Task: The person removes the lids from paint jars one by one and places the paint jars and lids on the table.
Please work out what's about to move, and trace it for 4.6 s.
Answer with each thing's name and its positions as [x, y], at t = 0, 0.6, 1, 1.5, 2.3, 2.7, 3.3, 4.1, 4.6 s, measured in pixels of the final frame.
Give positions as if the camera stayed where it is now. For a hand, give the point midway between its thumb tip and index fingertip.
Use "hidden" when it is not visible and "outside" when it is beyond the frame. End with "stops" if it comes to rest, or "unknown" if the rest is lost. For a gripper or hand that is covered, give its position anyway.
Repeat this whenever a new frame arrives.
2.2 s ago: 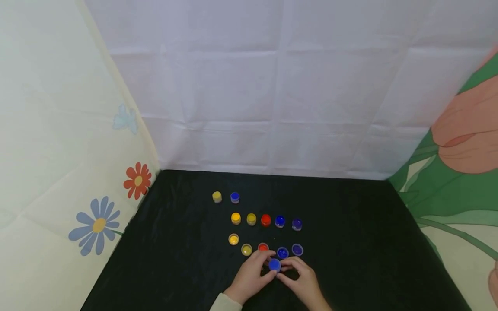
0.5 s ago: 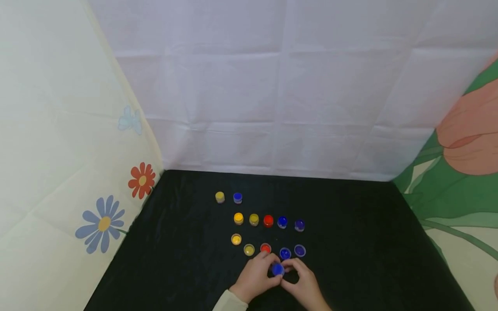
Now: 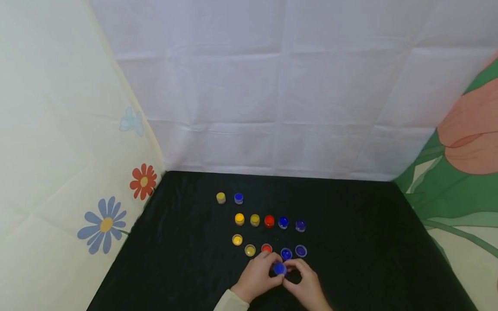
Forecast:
blue paint jar: [281, 272] [293, 268] [305, 264] [319, 261] [323, 229] [318, 225] stops
blue jar lid: [279, 269] [289, 261] [297, 248] [308, 238] [315, 254] stops
left hand: [294, 272] [304, 263] [312, 249] [321, 241] [325, 258] [327, 262] [326, 263] [301, 241] [258, 216]
right hand: [292, 272] [303, 269] [315, 266] [330, 262] [335, 231] [329, 227] [329, 228] [334, 222] [312, 203]

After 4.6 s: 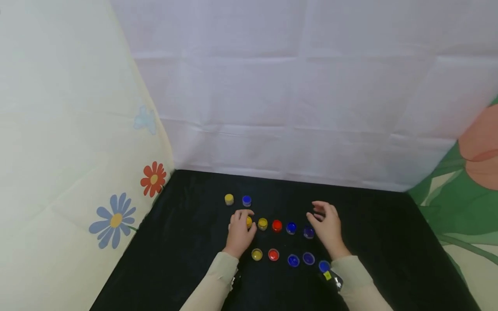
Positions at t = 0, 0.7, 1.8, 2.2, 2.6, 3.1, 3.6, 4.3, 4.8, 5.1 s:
deep blue paint jar: [247, 202] [247, 202] [250, 202] [253, 201] [268, 224] [280, 266] [281, 274] stops
deep blue jar lid: [247, 199] [247, 199] [250, 200] [253, 198] [268, 222] [280, 264] [281, 272] stops
left hand: [265, 220] [255, 202] [257, 201] [261, 201] [275, 225] [290, 267] [290, 274] stops
right hand: [321, 210] [278, 202] [265, 201] [265, 202] [280, 227] [292, 269] [293, 277] [293, 275] stops

